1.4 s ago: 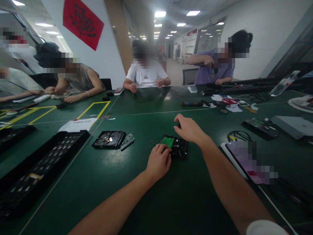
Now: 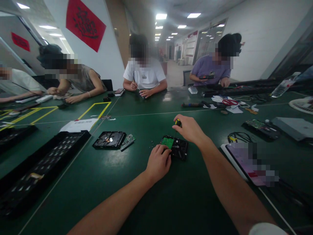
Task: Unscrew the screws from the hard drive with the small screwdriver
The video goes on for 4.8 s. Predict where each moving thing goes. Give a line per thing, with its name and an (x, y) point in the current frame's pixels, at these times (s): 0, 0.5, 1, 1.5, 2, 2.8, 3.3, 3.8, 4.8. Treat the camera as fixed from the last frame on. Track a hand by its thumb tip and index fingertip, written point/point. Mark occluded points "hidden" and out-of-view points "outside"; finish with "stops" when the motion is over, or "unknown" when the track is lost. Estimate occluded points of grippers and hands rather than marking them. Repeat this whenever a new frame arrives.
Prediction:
right hand: (174, 125)/(174, 121) (174, 125)/(174, 121) (173, 119)/(172, 121) (174, 121)/(175, 119) (175, 121)/(173, 119) (172, 120)/(173, 122) (173, 120)/(174, 120) (173, 120)/(174, 120) (175, 118)/(175, 118)

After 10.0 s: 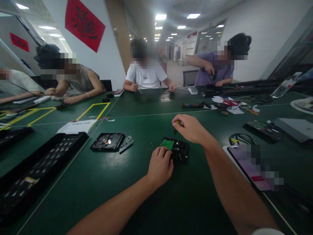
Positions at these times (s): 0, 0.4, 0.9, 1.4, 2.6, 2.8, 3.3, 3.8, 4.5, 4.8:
right hand: (175, 123)/(174, 124) (175, 123)/(174, 123) (175, 123)/(173, 122) (176, 123)/(174, 122) (175, 125)/(170, 125) (175, 123)/(171, 125) (171, 126)/(178, 128) (177, 122)/(172, 123) stops

